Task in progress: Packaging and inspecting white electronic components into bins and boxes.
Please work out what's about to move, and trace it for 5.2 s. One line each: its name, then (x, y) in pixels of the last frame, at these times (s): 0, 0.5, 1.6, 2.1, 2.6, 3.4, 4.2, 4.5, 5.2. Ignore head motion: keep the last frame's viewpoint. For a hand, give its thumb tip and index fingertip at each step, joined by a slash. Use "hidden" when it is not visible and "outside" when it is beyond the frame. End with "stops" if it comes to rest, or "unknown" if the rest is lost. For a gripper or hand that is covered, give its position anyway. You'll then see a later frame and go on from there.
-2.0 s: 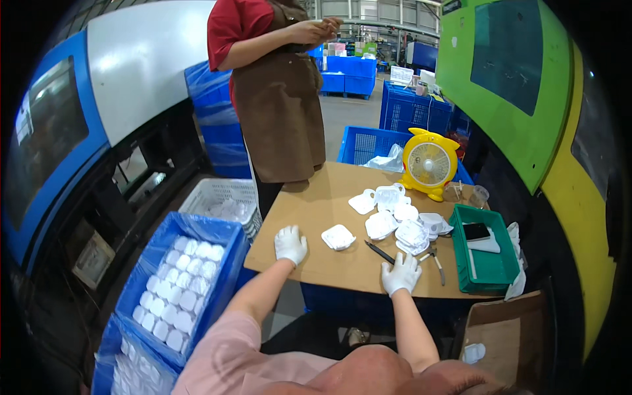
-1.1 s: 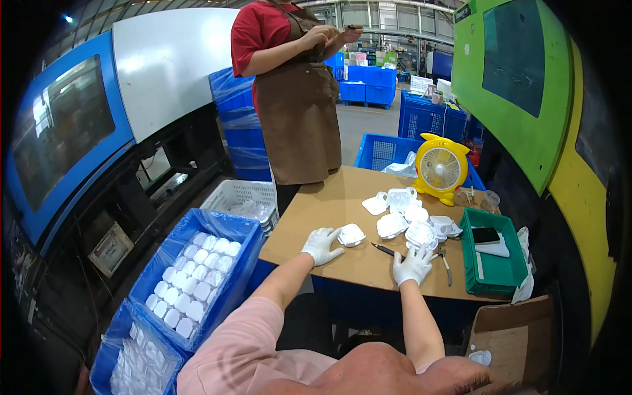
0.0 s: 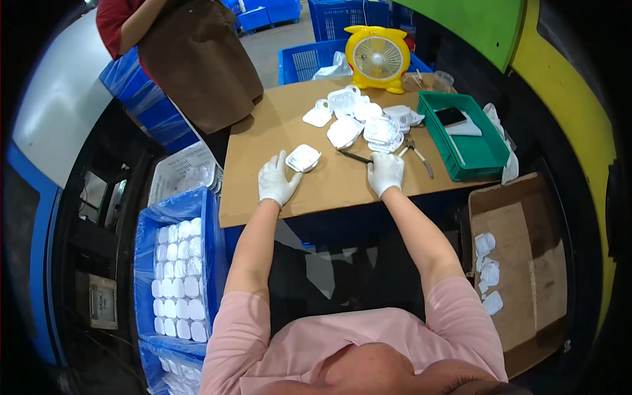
black trimming knife: (357, 157) (358, 161) hidden (338, 160) (337, 167) (351, 178) (357, 191) (363, 195) (367, 197)
white square plastic component: (303, 158) (303, 158) (301, 159) (301, 158) (302, 156) (301, 156) (301, 157) (301, 160) (313, 172)
left hand: (299, 175)/(283, 154) (308, 176)/(299, 153) (304, 172)/(296, 162) (306, 172)/(297, 163) (306, 169)/(296, 161) (302, 168)/(299, 161) (301, 170)/(298, 164) (300, 171)/(297, 166) (307, 184)/(303, 184)
right hand: (370, 164)/(374, 163) (369, 168)/(371, 165) (350, 128)/(350, 129) (344, 145)/(342, 143) (341, 156)/(339, 152) (354, 170)/(356, 166) (366, 212)/(358, 201) (373, 222)/(372, 191) (371, 207)/(370, 204)

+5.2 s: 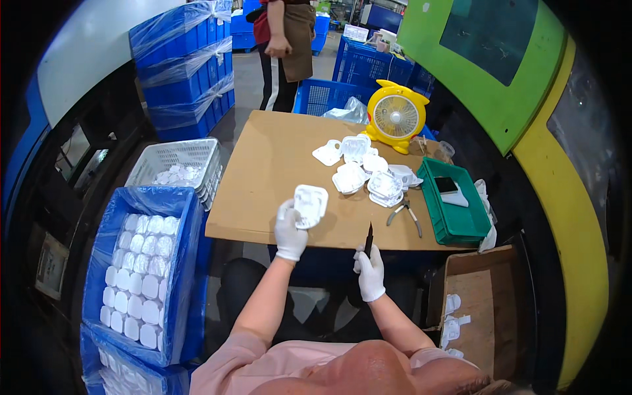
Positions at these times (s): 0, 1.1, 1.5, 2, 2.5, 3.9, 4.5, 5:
black trimming knife: (369, 241) (383, 171) (358, 172) (353, 184) (355, 202) (343, 211) (310, 219) (307, 217)
white square plastic component: (310, 205) (334, 196) (310, 198) (290, 207) (313, 209) (302, 198) stops
left hand: (301, 216)/(298, 214) (320, 222)/(315, 169) (335, 232)/(292, 170) (270, 210)/(296, 175) (329, 241)/(322, 188) (323, 230)/(289, 184) (327, 234)/(290, 186) (327, 234)/(291, 187)
right hand: (360, 252)/(360, 248) (362, 185)/(357, 176) (339, 187)/(335, 179) (341, 200)/(333, 193) (325, 215)/(324, 201) (344, 224)/(336, 203) (325, 229)/(311, 207) (323, 229)/(306, 207)

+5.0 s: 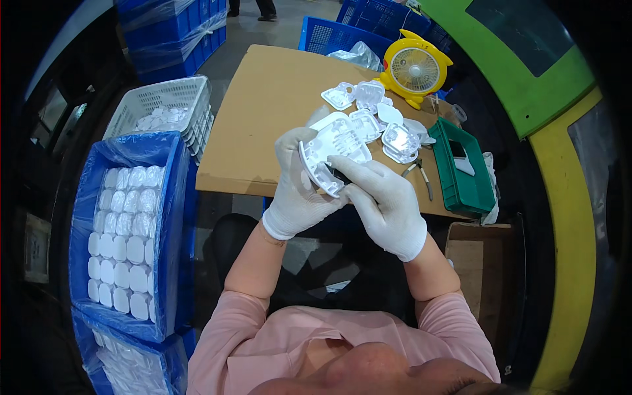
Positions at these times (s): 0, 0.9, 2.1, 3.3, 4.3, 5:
black trimming knife: (339, 175) (348, 168) (379, 219) (404, 157) (414, 188) (396, 194)
white square plastic component: (400, 139) (400, 139) (400, 139) (392, 140) (391, 167) (377, 168)
left hand: (356, 194)/(321, 136) (360, 191)/(324, 140) (327, 171)/(307, 142) (324, 160)/(324, 148) (333, 166)/(330, 152) (342, 169)/(342, 148)
right hand: (357, 191)/(340, 162) (356, 184)/(342, 162) (373, 220)/(373, 219) (396, 154)/(399, 151) (401, 184)/(398, 178) (382, 194)/(387, 177)

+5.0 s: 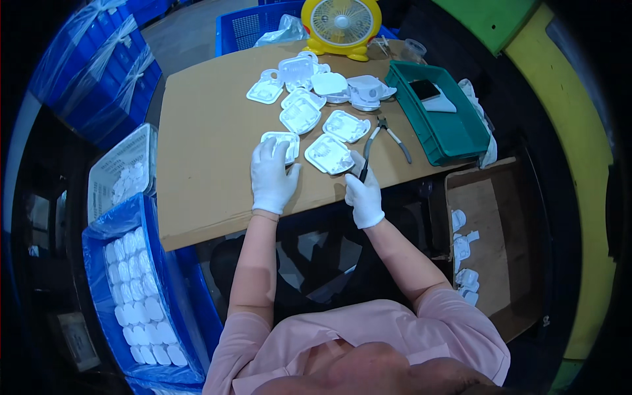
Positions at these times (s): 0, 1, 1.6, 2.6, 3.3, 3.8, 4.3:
black trimming knife: (364, 171) (324, 165) (307, 153) (315, 161) (392, 195) hidden hidden
white square plastic component: (280, 147) (275, 145) (279, 142) (252, 162) (255, 156) (251, 159) (251, 159)
white square plastic component: (329, 154) (320, 140) stops
white molded plastic component with round hole: hidden (474, 300) (474, 300) (474, 300) (474, 300) (470, 298) (465, 289)
left hand: (296, 167)/(286, 145) (284, 161)/(272, 151) (285, 163)/(275, 137) (236, 166)/(240, 158) (251, 163)/(241, 145) (244, 178)/(223, 164) (249, 189)/(235, 173)
right hand: (347, 178)/(350, 155) (317, 170)/(311, 161) (300, 162)/(297, 147) (316, 163)/(319, 144) (391, 188)/(388, 188) (465, 293)/(469, 297) (462, 292)/(467, 298)

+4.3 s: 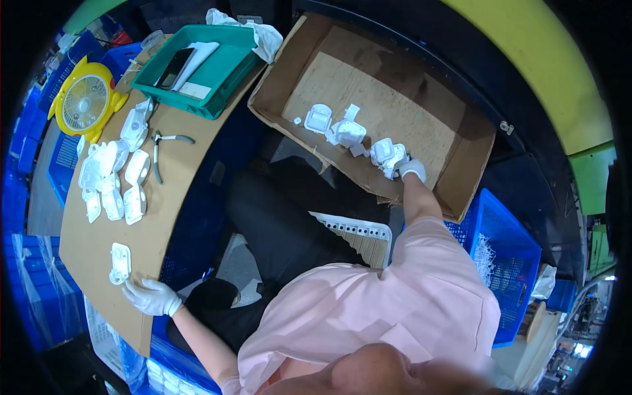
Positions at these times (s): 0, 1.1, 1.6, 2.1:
black trimming knife: hidden (415, 132) (301, 185) hidden
white molded plastic component with round hole: (394, 160) (398, 139) (283, 219) (265, 249)
left hand: (140, 278)/(124, 279) (142, 278)/(130, 282) (281, 231)/(277, 188) (250, 257)/(265, 231)
right hand: (398, 163)/(409, 162) (405, 137)/(414, 138) (295, 199)/(291, 186) (330, 126)/(328, 121)

